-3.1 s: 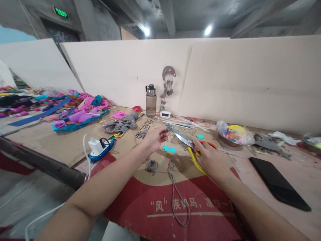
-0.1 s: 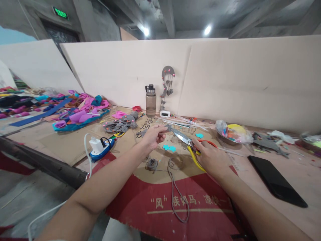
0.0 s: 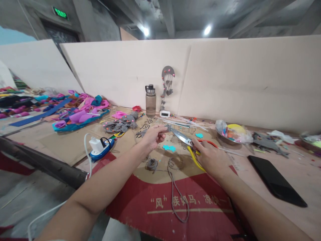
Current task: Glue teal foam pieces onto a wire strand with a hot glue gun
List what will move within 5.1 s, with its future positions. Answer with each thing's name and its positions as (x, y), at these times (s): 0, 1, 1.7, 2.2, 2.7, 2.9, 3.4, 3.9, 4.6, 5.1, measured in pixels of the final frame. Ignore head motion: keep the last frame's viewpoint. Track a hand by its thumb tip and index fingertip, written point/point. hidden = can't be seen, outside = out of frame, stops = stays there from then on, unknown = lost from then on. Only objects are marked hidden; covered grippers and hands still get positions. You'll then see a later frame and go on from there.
scissors with yellow and red handles: (193, 145) (192, 144) (192, 144) (192, 144) (217, 140) (219, 142) (216, 145) (221, 149) stops
teal and gray foam star: (169, 128) (170, 128) (170, 129) (170, 128) (169, 129) (167, 129) (166, 128) (171, 128) (173, 130) (175, 135)
left hand: (168, 128)/(166, 128) (170, 130)/(166, 129) (170, 130)/(166, 129) (170, 131)/(166, 129) (169, 132)/(166, 128) (167, 125)/(168, 128) (168, 133)/(167, 126) (173, 132)/(171, 126) (175, 135)/(172, 132) (178, 139)/(174, 132)
right hand: (197, 148)/(193, 141) (195, 147)/(193, 141) (196, 148)/(193, 142) (196, 148)/(193, 143) (217, 143)/(221, 141) (221, 146)/(224, 145) (219, 141)/(214, 138) (178, 139)/(177, 144) (230, 113)/(229, 109) (175, 136)/(178, 137)

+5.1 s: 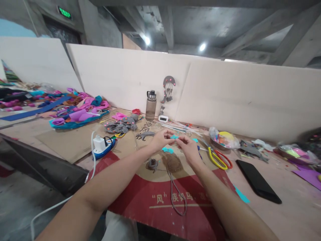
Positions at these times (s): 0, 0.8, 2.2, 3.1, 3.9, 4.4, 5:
teal and gray foam star: (175, 137) (179, 139) (184, 137) (180, 138) stops
left hand: (177, 141)/(174, 135) (175, 134)/(174, 137) (180, 138)/(179, 143) (182, 142)/(176, 146) (180, 141)/(179, 140) (181, 144)/(183, 144) (184, 143)/(180, 145)
right hand: (175, 139)/(177, 140) (180, 140)/(182, 143) (184, 139)/(187, 141) (178, 142)/(182, 144) (180, 141)/(182, 143) stops

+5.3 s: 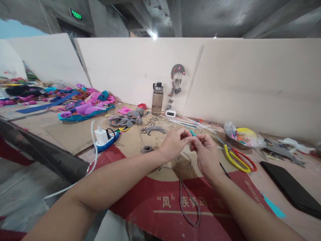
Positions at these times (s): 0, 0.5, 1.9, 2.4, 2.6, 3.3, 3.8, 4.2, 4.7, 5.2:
teal and gray foam star: (193, 133) (193, 133) (191, 134) (194, 134) (195, 133) (194, 132) (194, 132) (194, 133) (197, 132) (199, 131)
left hand: (196, 137)/(190, 140) (196, 137)/(191, 142) (192, 137)/(188, 143) (191, 133)/(190, 140) (194, 137)/(194, 137) (195, 137)/(188, 140) (191, 130)/(191, 136) (194, 137)/(194, 138) (194, 138)/(188, 142) (208, 170)/(213, 173)
right hand: (193, 137)/(196, 139) (192, 137)/(197, 139) (190, 137)/(193, 140) (195, 134)/(198, 139) (193, 134)/(196, 138) (192, 137)/(191, 140) (197, 132)/(197, 136) (194, 133)/(195, 137) (189, 137)/(191, 140) (202, 130)/(203, 137)

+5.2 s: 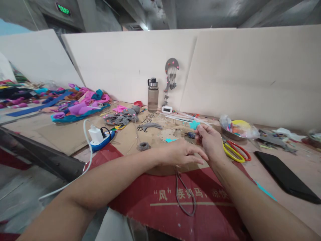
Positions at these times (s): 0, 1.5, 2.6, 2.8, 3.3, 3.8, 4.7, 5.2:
teal and gray foam star: (194, 125) (188, 128) (187, 128) (187, 129) (186, 129) (185, 130) (184, 128) (181, 128)
left hand: (202, 162)/(208, 165) (190, 133)/(182, 137) (187, 132)/(186, 134) (187, 132)/(185, 134) (187, 132)/(185, 134) (183, 127)/(181, 131) (183, 130)/(183, 130) (181, 129)/(179, 130)
right hand: (196, 124)/(198, 130) (191, 127)/(193, 131) (186, 129)/(187, 133) (186, 130)/(186, 134) (185, 131)/(186, 135) (188, 129)/(190, 133) (189, 127)/(190, 129) (196, 124)/(195, 131)

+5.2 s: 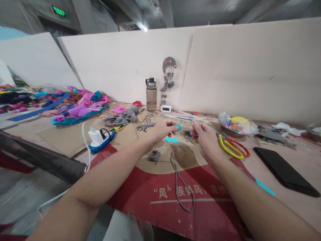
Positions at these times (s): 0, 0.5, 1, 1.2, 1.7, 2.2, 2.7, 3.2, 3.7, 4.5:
teal and gray foam star: (180, 127) (172, 121) (178, 130) (185, 138) (177, 130) (175, 125) (180, 128) (180, 131) (182, 130) (130, 89)
gray cord strand: (177, 171) (177, 171) (176, 171) (176, 171) (177, 171) (177, 171) (176, 169) (176, 169) (176, 168) (144, 135)
left hand: (179, 128)/(177, 129) (175, 123)/(173, 124) (183, 129)/(179, 130) (189, 138)/(188, 139) (181, 133)/(177, 133) (179, 130)/(177, 128) (184, 132)/(182, 133) (183, 133)/(182, 133) (184, 135)/(182, 133) (129, 89)/(136, 85)
right hand: (194, 122)/(193, 129) (185, 148)/(187, 150) (185, 130)/(187, 133) (186, 126)/(191, 129) (192, 125)/(196, 125) (179, 140)/(183, 146) (180, 130)/(182, 126) (182, 128)/(184, 130) (193, 122)/(191, 130) (179, 140)/(177, 137)

